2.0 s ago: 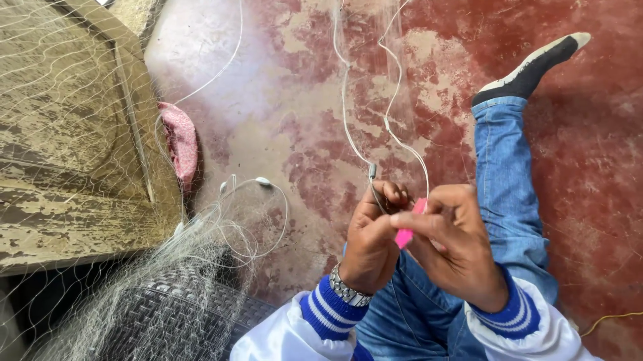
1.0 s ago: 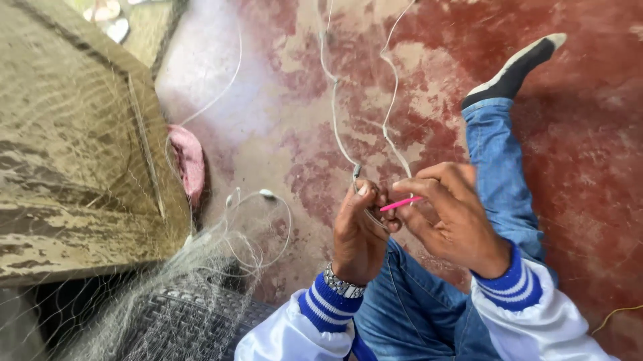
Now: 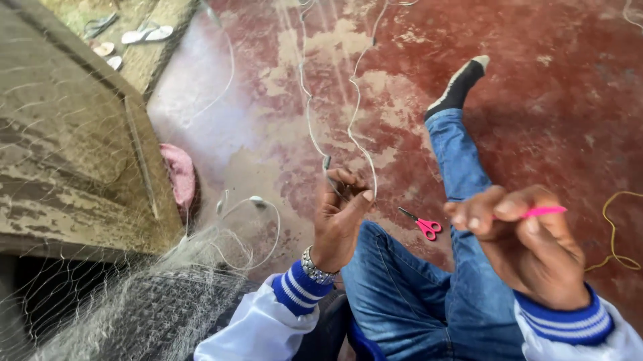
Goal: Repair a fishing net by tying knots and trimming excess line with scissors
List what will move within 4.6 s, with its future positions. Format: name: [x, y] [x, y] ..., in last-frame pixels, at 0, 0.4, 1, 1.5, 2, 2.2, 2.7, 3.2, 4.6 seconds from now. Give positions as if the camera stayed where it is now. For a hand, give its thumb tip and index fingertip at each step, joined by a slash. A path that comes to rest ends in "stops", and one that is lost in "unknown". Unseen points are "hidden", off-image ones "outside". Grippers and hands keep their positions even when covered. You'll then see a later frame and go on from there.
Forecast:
pink netting needle: [541, 212] [525, 215] [408, 186] [366, 184] [356, 200] [477, 211] [403, 200] [364, 202] [346, 212]
pink-handled scissors: [422, 225] [422, 225] [422, 225] [422, 225] [422, 225] [422, 225] [422, 225] [422, 225] [397, 171]
fishing net with weighted white cord: [350, 191] [347, 191] [333, 187] [335, 189] [338, 187] [336, 185] [347, 190] [338, 182] [337, 185]
left hand: [367, 198]/[352, 181] [371, 200]/[354, 188] [346, 184]/[338, 178] [342, 187]/[337, 177] [349, 189]/[344, 175] [345, 183]/[341, 173] [361, 196]/[352, 183] [340, 183]/[346, 179] [333, 189]/[335, 189]
right hand: [525, 222]/[503, 215] [516, 224]/[489, 221] [408, 193]/[392, 190] [382, 189]/[369, 177] [367, 206]/[351, 195] [454, 214]/[429, 208] [408, 212]/[398, 200] [409, 162]/[407, 156] [412, 169]/[402, 162]

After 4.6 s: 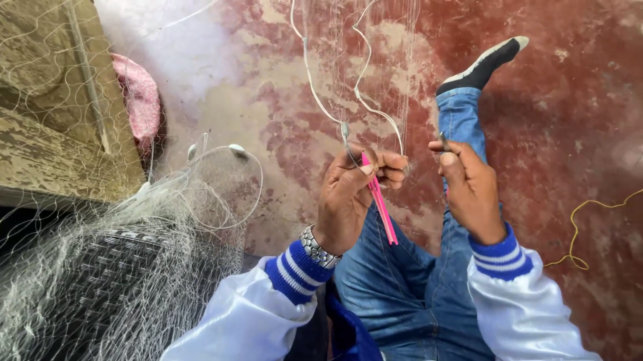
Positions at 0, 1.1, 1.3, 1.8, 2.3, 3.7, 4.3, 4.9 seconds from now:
pink netting needle: [380, 199] [377, 196] [374, 187] [380, 192] [381, 191] [367, 172] [410, 178] [391, 238]
pink-handled scissors: [445, 160] [416, 184] [415, 182] [410, 189] [408, 188] hidden [416, 228] [416, 228]
fishing net with weighted white cord: [374, 162] [371, 163] [364, 161] [370, 164] [368, 163] [353, 148] [359, 148] [362, 149]
left hand: [369, 166]/[370, 167] [362, 162]/[365, 160] [356, 160]/[358, 156] [369, 165]/[373, 162] [371, 164]/[372, 161] [362, 148]/[364, 146] [380, 156]/[380, 143] [344, 135]/[376, 130]
right hand: [445, 159]/[430, 147] [416, 178]/[410, 170] [412, 180]/[410, 169] [407, 184]/[409, 174] [406, 179]/[405, 172] [390, 211]/[383, 197] [403, 198]/[404, 190] [395, 244]/[398, 247]

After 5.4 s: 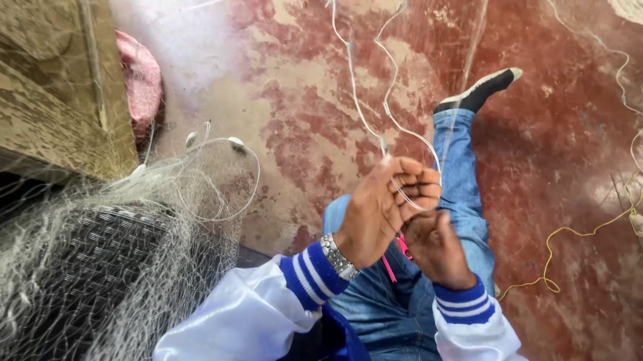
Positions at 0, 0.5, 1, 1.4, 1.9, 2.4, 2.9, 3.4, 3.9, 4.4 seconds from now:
fishing net with weighted white cord: [412, 196] [442, 195] [499, 177] [512, 186] [504, 235] [479, 221] [458, 208] [456, 205] [458, 209] [453, 205]
left hand: [386, 159]/[415, 165] [341, 125]/[365, 119] [276, 93]/[286, 101] [278, 90]/[283, 97] [415, 179]/[437, 168] [425, 183]/[426, 170] [447, 199]/[435, 195] [389, 159]/[394, 158] [424, 180]/[432, 177] [417, 167]/[423, 165]
right hand: [439, 216]/[417, 213] [559, 243]/[548, 226] outside outside [564, 223]/[553, 211] [580, 211]/[559, 182] [488, 212]/[464, 205] [512, 208]/[496, 218] [503, 210]/[485, 221] [498, 209]/[482, 216]

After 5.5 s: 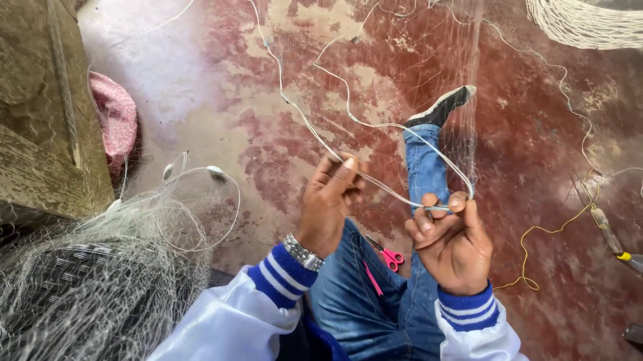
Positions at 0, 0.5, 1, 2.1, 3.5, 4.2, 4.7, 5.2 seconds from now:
fishing net with weighted white cord: [412, 204] [417, 176] [440, 170] [465, 225] [422, 199] [402, 194] [377, 196] [354, 156]
left hand: [350, 161]/[354, 159] [236, 117]/[248, 118] [279, 135]/[281, 138] [405, 121]/[437, 119] [330, 145]/[338, 141] [319, 142]/[328, 144] [331, 145]/[335, 148] [352, 143]/[354, 141]
right hand: [474, 205]/[458, 208] [554, 211]/[551, 200] [593, 205]/[613, 198] [498, 215]/[498, 199] [484, 199]/[482, 192] [470, 192]/[464, 202] [413, 191]/[400, 184] [359, 316]/[368, 305]

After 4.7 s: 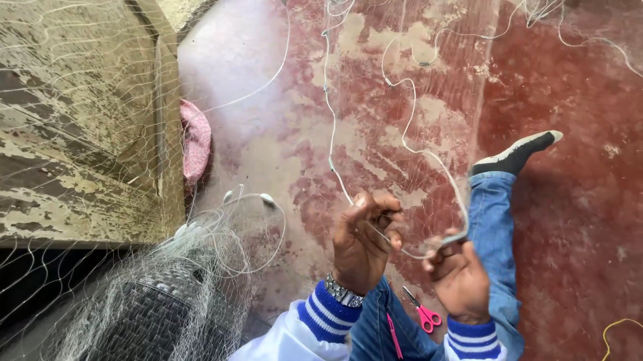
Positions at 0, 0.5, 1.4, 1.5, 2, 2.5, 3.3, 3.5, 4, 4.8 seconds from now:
pink-handled scissors: [423, 313] [423, 313] [413, 298] [413, 298] [434, 255] [454, 237] [441, 274] [444, 223] [441, 180] [412, 184]
fishing net with weighted white cord: [412, 254] [382, 223] [383, 222] [381, 223] [385, 224] [388, 224] [376, 248] [377, 232] [378, 204] [374, 207]
left hand: [362, 204]/[367, 207] [382, 209]/[386, 205] [380, 212]/[373, 207] [380, 212]/[373, 207] [386, 215]/[376, 206] [385, 216]/[380, 212] [364, 230]/[367, 220] [368, 221]/[366, 212] [376, 203]/[374, 196] [379, 207]/[374, 201]
right hand: [466, 246]/[451, 236] [391, 345]/[402, 337] [414, 308]/[422, 299] [415, 306]/[422, 298] [430, 264]/[431, 252] [452, 239]/[450, 232] [449, 253]/[447, 246] [447, 215]/[435, 211] [439, 217]/[427, 212] [433, 210]/[417, 195]

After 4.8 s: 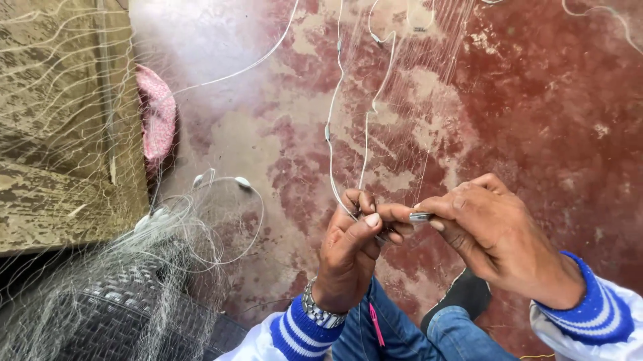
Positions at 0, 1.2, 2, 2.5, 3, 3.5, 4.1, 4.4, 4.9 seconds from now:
pink-handled scissors: [430, 217] [436, 213] [432, 212] [431, 215] [429, 212] [434, 214] [458, 215] [454, 222] [445, 227]
left hand: [374, 222]/[367, 212] [382, 233]/[364, 220] [384, 232]/[364, 217] [383, 232]/[363, 219] [386, 235]/[366, 222] [387, 235]/[367, 219] [386, 227]/[370, 205] stops
right hand: [438, 227]/[420, 209] [429, 226]/[423, 209] [430, 223]/[420, 206] [430, 230]/[424, 213] [430, 225]/[421, 204] [431, 222]/[423, 205] [448, 226]/[440, 204] [444, 240]/[434, 218] [437, 243]/[422, 219]

